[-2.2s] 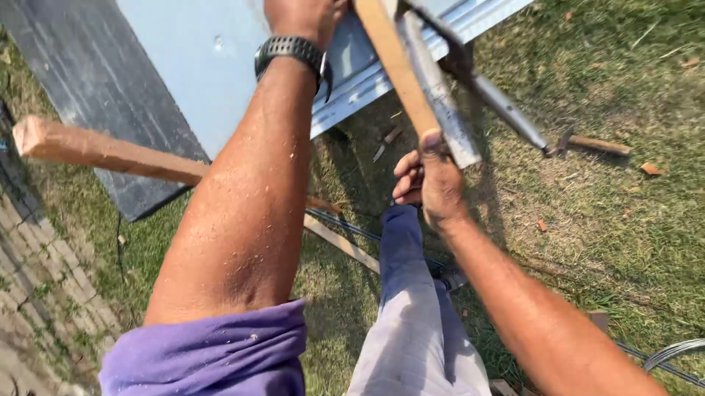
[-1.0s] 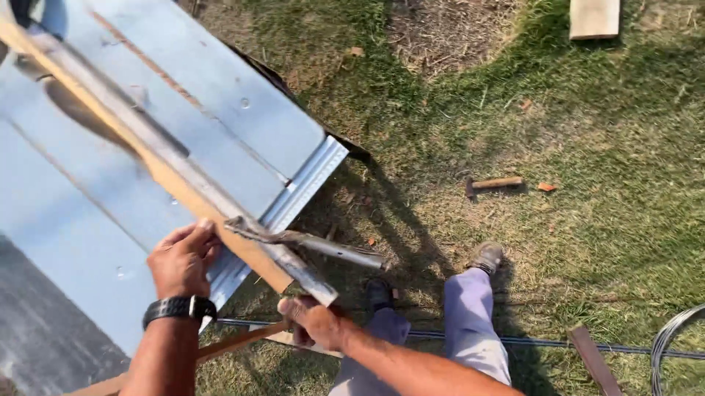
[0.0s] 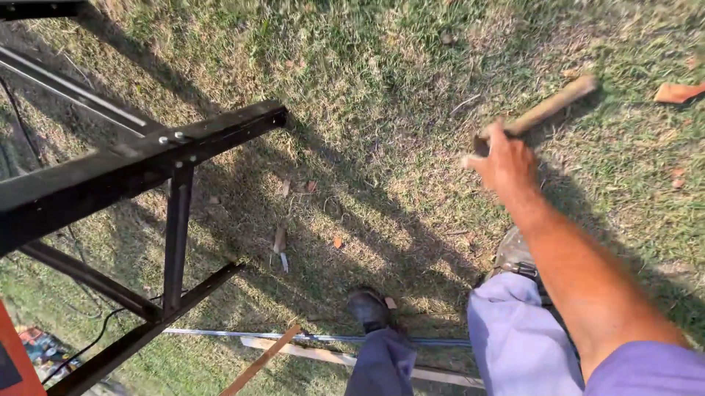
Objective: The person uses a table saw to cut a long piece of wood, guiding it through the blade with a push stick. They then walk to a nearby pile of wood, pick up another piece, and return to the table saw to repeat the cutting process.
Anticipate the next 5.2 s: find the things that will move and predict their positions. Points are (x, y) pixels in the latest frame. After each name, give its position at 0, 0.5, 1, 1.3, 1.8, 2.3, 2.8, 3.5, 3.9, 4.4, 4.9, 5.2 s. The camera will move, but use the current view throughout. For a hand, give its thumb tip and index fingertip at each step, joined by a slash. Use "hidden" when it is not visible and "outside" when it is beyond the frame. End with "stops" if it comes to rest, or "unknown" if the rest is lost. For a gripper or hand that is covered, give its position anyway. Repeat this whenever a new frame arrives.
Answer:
hammer with wooden handle: (534, 116) (554, 344) outside outside outside outside outside outside outside outside outside outside
left hand: (24, 350)/(23, 348) outside outside outside outside outside outside outside outside outside outside outside
right hand: (465, 166)/(485, 141) outside/(526, 360) outside unknown

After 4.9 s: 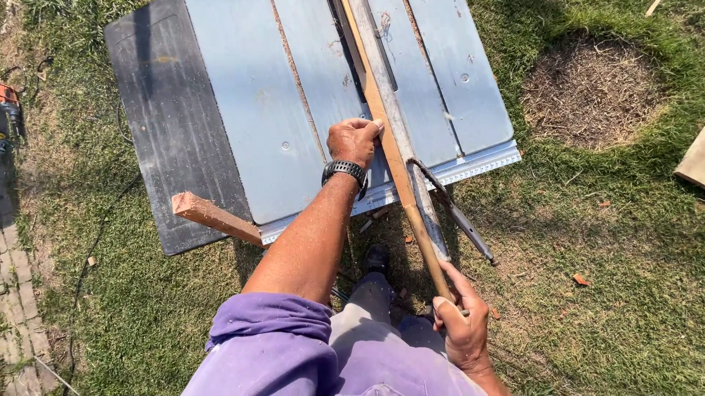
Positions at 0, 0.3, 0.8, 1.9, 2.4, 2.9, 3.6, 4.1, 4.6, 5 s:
long wooden strip: (374, 101) (373, 101) (371, 90) (370, 89) (368, 77) (367, 70) (367, 74) (368, 88) (367, 87) (365, 83)
hammer with wooden handle: (431, 259) (426, 254) (420, 236) (419, 233) (418, 226) (416, 223) (415, 217) (412, 216) (407, 210) (403, 210)
right hand: (440, 302)/(439, 263) (436, 298)/(437, 259) (429, 282)/(428, 243) (429, 274)/(430, 239) (430, 267)/(430, 234) (426, 262)/(426, 230) (425, 254)/(425, 223) (421, 252)/(421, 221) (415, 248)/(418, 218) (409, 250)/(416, 217)

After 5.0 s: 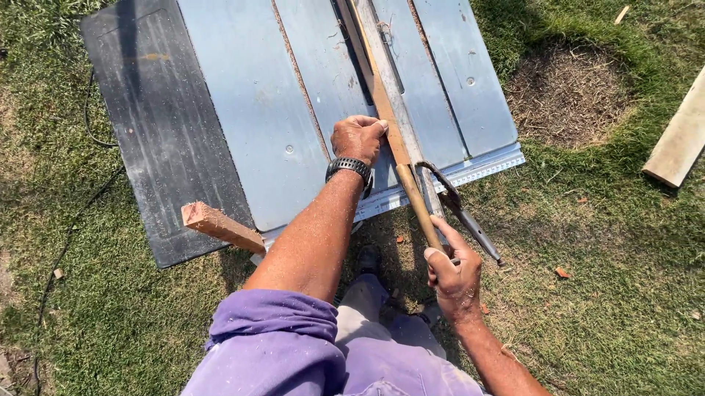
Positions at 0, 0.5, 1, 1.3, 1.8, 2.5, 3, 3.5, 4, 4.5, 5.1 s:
long wooden strip: (379, 84) (378, 85) (377, 76) (372, 63) (360, 38) (366, 48) (356, 32) (351, 17) (352, 26) (351, 26) (344, 16)
hammer with wooden handle: (422, 213) (417, 212) (415, 207) (414, 206) (414, 201) (414, 191) (411, 188) (411, 182) (408, 179) (405, 174) (400, 167)
left hand: (383, 126)/(380, 125) (383, 126)/(381, 125) (385, 120)/(381, 123) (384, 117)/(380, 120) (383, 115)/(382, 121) (374, 147)/(373, 149) (373, 173)/(370, 173) (373, 176)/(372, 180) (374, 181)/(371, 185) stops
right hand: (430, 254)/(434, 220) (422, 252)/(427, 221) (427, 246)/(426, 214) (426, 241)/(425, 210) (426, 234)/(425, 205) (428, 224)/(424, 198) (426, 219)/(420, 193) (428, 213)/(421, 189) (423, 210)/(418, 185) (421, 206)/(415, 183) (417, 201)/(411, 177)

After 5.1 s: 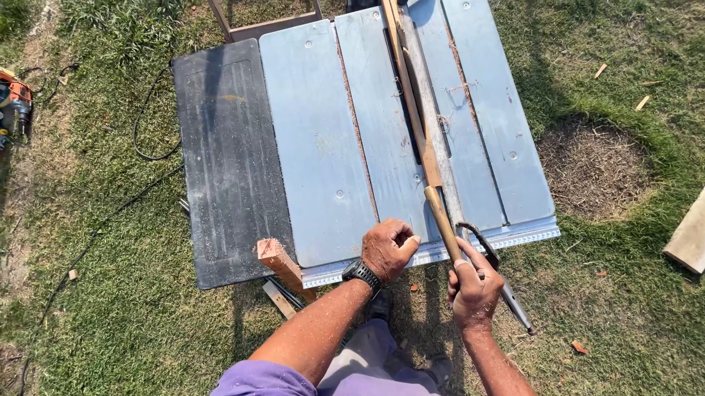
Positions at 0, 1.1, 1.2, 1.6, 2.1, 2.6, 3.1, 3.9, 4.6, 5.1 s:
long wooden strip: (412, 93) (411, 87) (410, 86) (409, 78) (408, 79) (405, 76) (403, 64) stops
hammer with wooden handle: (445, 228) (444, 218) (443, 217) (442, 215) (441, 210) (439, 207) (438, 201) (435, 192) (434, 186) (432, 182)
right hand: (460, 262)/(453, 238) (458, 249)/(451, 227) (458, 249)/(451, 227) (457, 245)/(450, 224) (454, 242)/(449, 223) (452, 237)/(447, 218) (449, 232)/(448, 214) (444, 224)/(443, 207) (442, 218)/(441, 202) (441, 213)/(440, 198)

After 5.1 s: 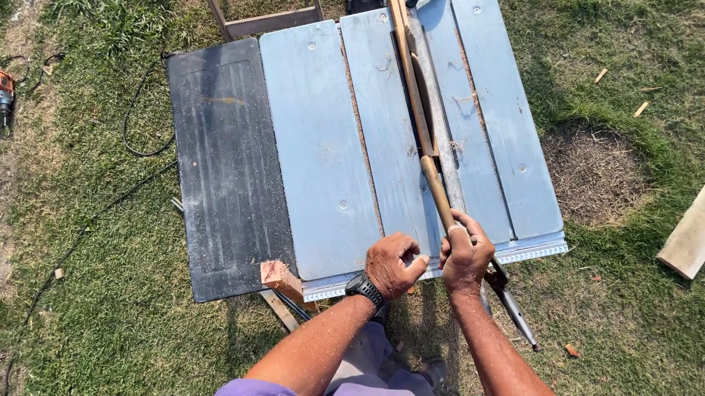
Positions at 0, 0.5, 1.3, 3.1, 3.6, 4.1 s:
long wooden strip: (412, 78) (361, 31) stops
hammer with wooden handle: (441, 197) (353, 208) (557, 336) outside outside outside
left hand: (425, 254)/(417, 255) (408, 259)/(394, 264) (444, 301)/(432, 311) outside outside outside
right hand: (450, 230)/(449, 213) (391, 249)/(379, 221) (602, 370)/(575, 333) outside unknown

